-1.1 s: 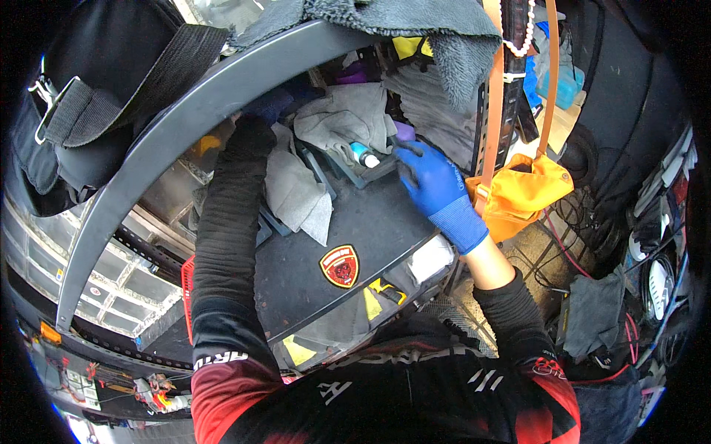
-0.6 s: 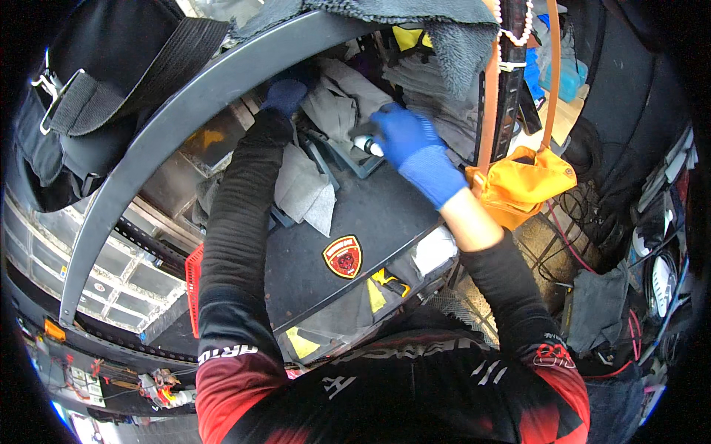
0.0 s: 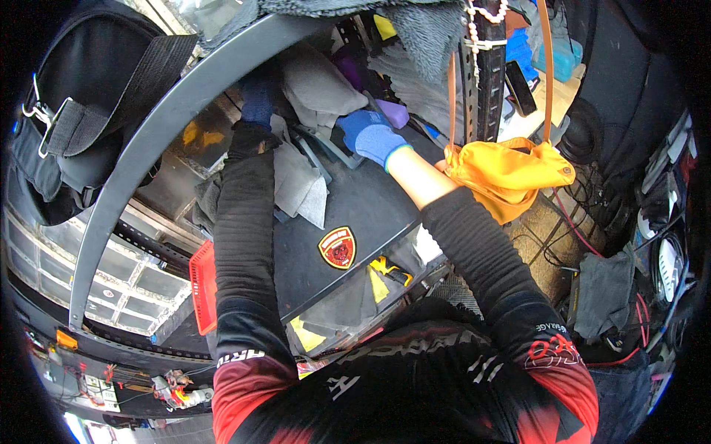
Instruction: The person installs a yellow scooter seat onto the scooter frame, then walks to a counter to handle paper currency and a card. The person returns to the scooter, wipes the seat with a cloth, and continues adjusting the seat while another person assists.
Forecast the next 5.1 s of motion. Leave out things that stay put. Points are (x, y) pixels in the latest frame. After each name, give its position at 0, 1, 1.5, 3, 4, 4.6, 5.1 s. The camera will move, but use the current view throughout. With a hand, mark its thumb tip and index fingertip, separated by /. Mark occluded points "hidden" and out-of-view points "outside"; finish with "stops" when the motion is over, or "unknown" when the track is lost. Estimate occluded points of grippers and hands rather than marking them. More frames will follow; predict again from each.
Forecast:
light gray microfiber cloth: (318, 89) (465, 259) (444, 262) outside (333, 135) (344, 112) (330, 118)
left hand: (273, 74)/(266, 60) (337, 162)/(324, 128) (339, 180)/(322, 152) outside (290, 395)/(264, 374) (281, 258)/(261, 236) (304, 184)/(278, 166)
right hand: (347, 137)/(340, 122) (460, 274)/(436, 266) (433, 265)/(407, 265) (238, 425)/(235, 426) (342, 100)/(339, 70) (340, 107)/(336, 100) (354, 162)/(354, 137)

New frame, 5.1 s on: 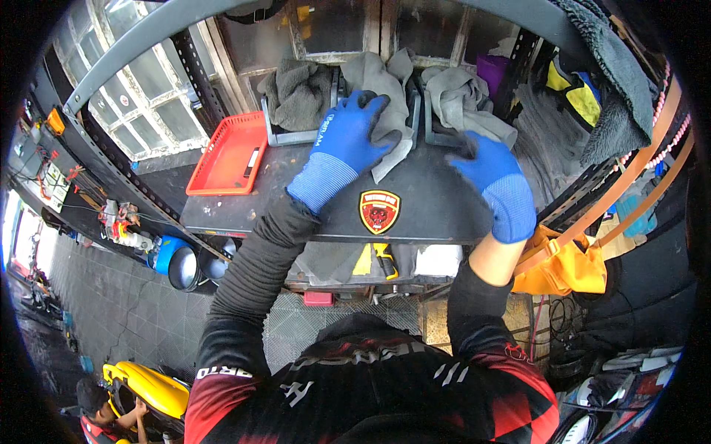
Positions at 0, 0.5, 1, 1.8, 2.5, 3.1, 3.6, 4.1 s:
light gray microfiber cloth: (461, 102) (461, 105) (486, 76) (272, 339) (246, 386) (220, 388) (267, 391) (287, 386)
left hand: (396, 134)/(385, 100) (450, 76)/(436, 63) (411, 25)/(452, 27) (269, 355)/(261, 334) (264, 390)/(248, 373) (215, 384)/(199, 356) (311, 430)/(307, 407) (305, 422)/(303, 405)
right hand: (452, 153)/(464, 133) (467, 96)/(484, 82) (529, 95)/(541, 84) (384, 282)/(380, 245) (473, 79)/(482, 80) (246, 384)/(209, 363) (241, 300)/(222, 285) (283, 318)/(282, 306)

